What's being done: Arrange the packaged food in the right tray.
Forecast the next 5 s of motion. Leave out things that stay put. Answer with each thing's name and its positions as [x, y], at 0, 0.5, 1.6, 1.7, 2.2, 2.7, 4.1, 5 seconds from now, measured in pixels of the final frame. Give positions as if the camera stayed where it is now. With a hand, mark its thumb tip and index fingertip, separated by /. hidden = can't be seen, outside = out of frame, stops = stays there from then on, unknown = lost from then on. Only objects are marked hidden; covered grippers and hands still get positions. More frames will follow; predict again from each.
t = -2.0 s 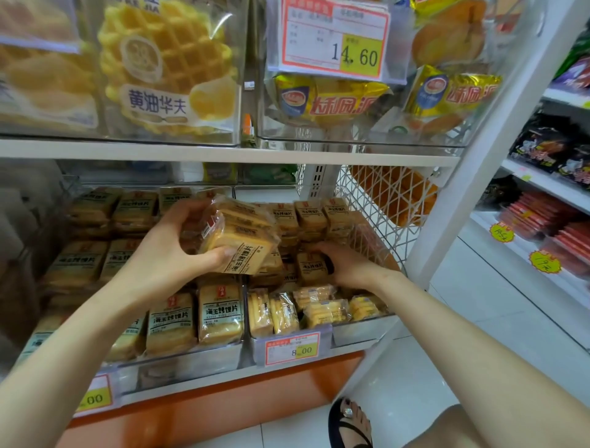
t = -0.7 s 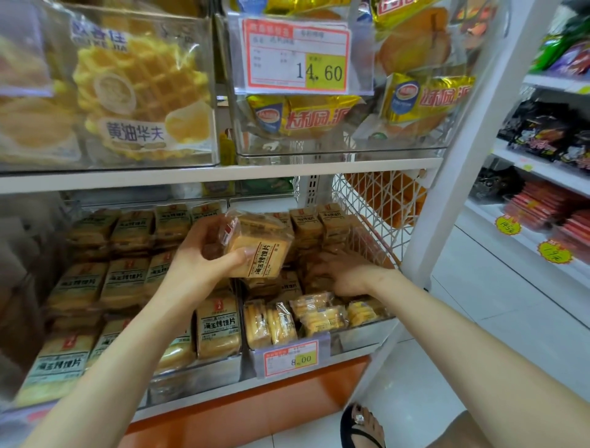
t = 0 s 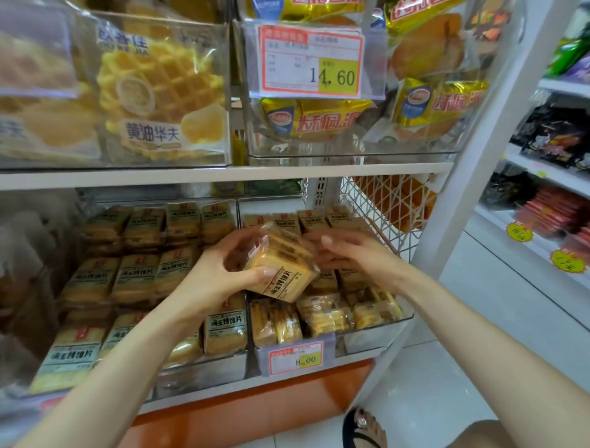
wrapped toasted bun slice pack: [279, 275] [280, 275] [237, 255] [235, 255] [234, 254] [236, 252] [242, 247] [319, 234]
wrapped toasted bun slice pack: [288, 245] [320, 246] [324, 267] [325, 266] [328, 270] [331, 265] hidden [364, 265]
left hand: [276, 272]/[270, 225] [278, 262]/[267, 246] [226, 241]/[220, 226] [225, 242]/[218, 226] [224, 242]/[218, 226] [229, 240]/[220, 226] [233, 234]/[226, 222] [327, 212]/[311, 205]
right hand: [319, 246]/[307, 239] [330, 244]/[318, 248] [316, 291]/[325, 246] [318, 290]/[325, 244] [331, 288]/[323, 250] [332, 289]/[320, 243] [299, 287]/[289, 258] [356, 287]/[342, 259]

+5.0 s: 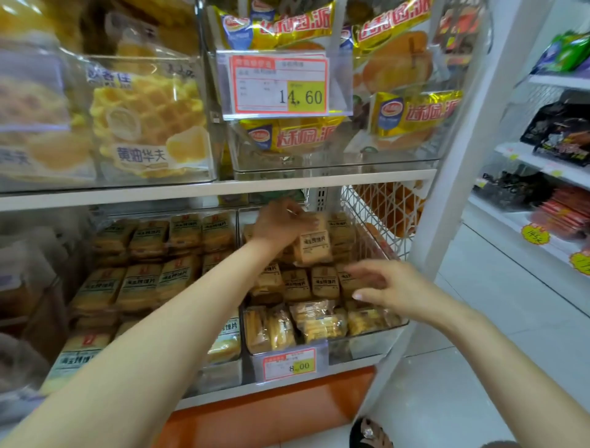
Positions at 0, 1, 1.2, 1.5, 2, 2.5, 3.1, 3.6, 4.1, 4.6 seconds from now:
wrapped toasted bun slice pack: [313, 242] [263, 243] [268, 238] [328, 267] [322, 275] [298, 250] [294, 247] [314, 267] [324, 273] [268, 276]
wrapped toasted bun slice pack: [350, 280] [350, 280] [350, 280] [350, 280] [349, 264] hidden hidden [344, 265] [352, 267] [326, 273]
left hand: [320, 220]/[305, 213] [268, 267]/[259, 224] [274, 257]/[265, 211] [333, 288]/[326, 242] [322, 292]/[321, 252] [301, 266]/[294, 227] [297, 265]/[292, 224] [314, 283]/[310, 241] [323, 277]/[319, 243] [267, 296]/[269, 246]
right hand: [349, 294]/[335, 266] [335, 280]/[320, 265] [330, 274]/[314, 255] [352, 248]/[339, 229] [348, 269]/[336, 248] [336, 293]/[328, 259] [325, 306]/[317, 267] [353, 276]/[331, 238] [346, 279]/[336, 247] [330, 263]/[321, 245]

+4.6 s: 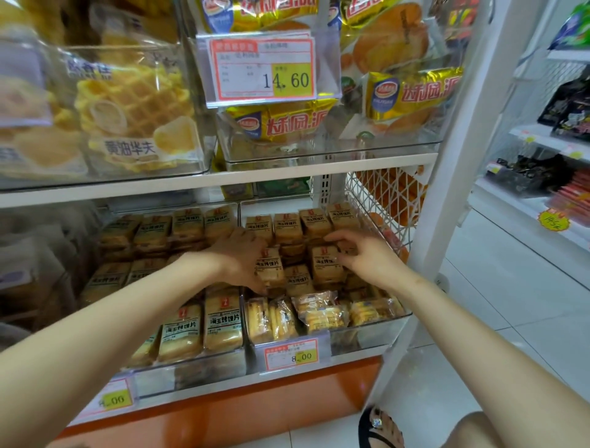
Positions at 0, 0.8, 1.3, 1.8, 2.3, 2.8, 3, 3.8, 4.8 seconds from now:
wrapped toasted bun slice pack: [269, 268] [275, 265] [300, 254] [301, 268] [299, 268] [295, 270] [295, 270] hidden hidden
wrapped toasted bun slice pack: [315, 301] [315, 301] [315, 301] [315, 301] [315, 301] [315, 301] [315, 301] [291, 240] [276, 236]
wrapped toasted bun slice pack: [325, 319] [325, 319] [325, 319] [325, 319] [325, 319] [325, 319] [325, 319] [308, 256] [280, 255]
left hand: [269, 287]/[270, 238] [284, 291]/[279, 238] [303, 275]/[303, 225] [304, 287]/[300, 261] [301, 288]/[302, 244] [287, 260]/[280, 237] [281, 275]/[275, 255] [304, 274]/[284, 225] [276, 263]/[268, 223]
right hand: [331, 254]/[322, 236] [323, 274]/[308, 269] [328, 269]/[314, 267] [336, 272]/[319, 252] [336, 275]/[322, 257] [334, 272]/[322, 244] [323, 333]/[303, 280] [308, 259]/[304, 212] [287, 327]/[264, 285]

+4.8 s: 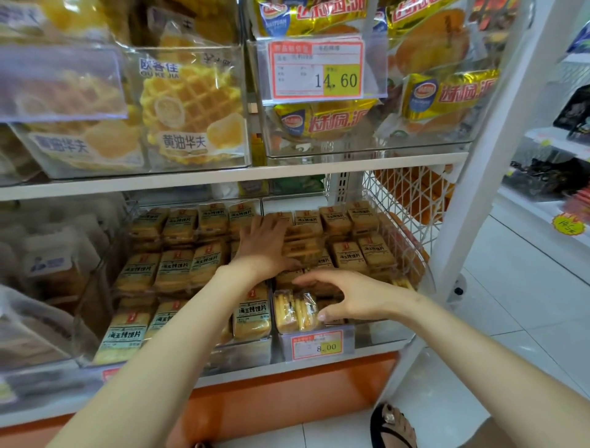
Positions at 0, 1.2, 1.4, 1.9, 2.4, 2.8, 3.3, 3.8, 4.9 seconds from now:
wrapped toasted bun slice pack: [285, 311] [335, 242] [359, 222] [345, 221] stops
wrapped toasted bun slice pack: [307, 310] [354, 254] [357, 241] [347, 239] stops
wrapped toasted bun slice pack: [389, 308] [389, 308] [389, 308] [389, 308] [386, 301] [369, 283] [357, 255] [351, 262] [302, 313]
left hand: [300, 257]/[291, 219] [292, 265]/[283, 216] [292, 263]/[290, 217] [304, 264]/[298, 218] [391, 303]/[380, 276] [377, 265]/[363, 263] [364, 279]/[351, 235] [353, 295]/[341, 228] [325, 299]/[341, 294]
right hand: [313, 318]/[291, 278] [348, 267]/[349, 223] [350, 241]/[360, 207] [334, 243]/[355, 201] [372, 248]/[375, 210] [383, 253]/[381, 226] [360, 271]/[362, 233] [351, 290]/[353, 230] [384, 264]/[379, 254]

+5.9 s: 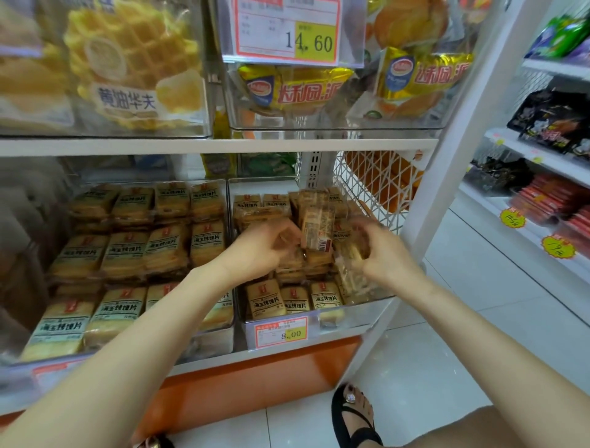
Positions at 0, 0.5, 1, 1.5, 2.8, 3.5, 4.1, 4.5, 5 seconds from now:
wrapped toasted bun slice pack: [258, 216] [258, 216] hidden hidden hidden hidden [272, 217] [272, 196] [282, 210]
wrapped toasted bun slice pack: [317, 229] [317, 229] [317, 229] [317, 229] [316, 231] [326, 236] [335, 233] [346, 245] [337, 288]
wrapped toasted bun slice pack: [352, 268] [331, 251] [311, 259] [322, 266] [301, 294] stops
left hand: [296, 244]/[304, 236] [318, 240]/[323, 246] [311, 246]/[311, 230] [308, 231]/[296, 214] [291, 241]/[296, 220] [310, 225]/[310, 223] [274, 221]/[265, 186] [262, 198]/[258, 176] [273, 208]/[282, 191]
right hand: [342, 262]/[347, 223] [330, 262]/[335, 242] [334, 237]/[329, 205] [325, 268]/[326, 246] [317, 231]/[334, 222] [332, 235]/[329, 213] [338, 233]/[345, 209] [348, 235]/[350, 214] [341, 280]/[351, 271]

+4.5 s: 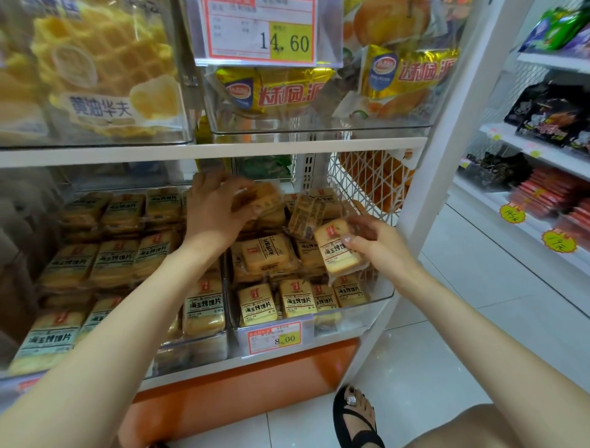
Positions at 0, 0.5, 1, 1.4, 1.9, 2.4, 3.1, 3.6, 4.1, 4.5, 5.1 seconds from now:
wrapped toasted bun slice pack: [261, 200] [271, 214] [267, 219] [303, 237] [344, 253] [354, 278] [352, 285] stops
wrapped toasted bun slice pack: [266, 251] [266, 251] [266, 251] [267, 251] [268, 251] [261, 223] [260, 212] [275, 208] [305, 220] [305, 217] [257, 263]
wrapped toasted bun slice pack: [338, 248] [332, 291] [325, 292] stops
left hand: [253, 202]/[248, 180] [263, 212]/[272, 194] [267, 223]/[247, 176] [298, 240]/[291, 209] [279, 267]/[270, 211] [267, 238]/[256, 204] [267, 218]/[253, 198] [278, 214]/[289, 212] [312, 234]/[308, 213] [306, 235]/[291, 198] [262, 244]/[268, 231]
right hand: [341, 236]/[343, 215] [336, 282]/[347, 273] [330, 283]/[335, 278] [290, 270]/[304, 196] [337, 281]/[328, 226] [365, 284]/[341, 258] [355, 282]/[338, 262] [312, 263]/[321, 195] [299, 255]/[315, 179] [311, 245]/[325, 207] [306, 238]/[318, 210]

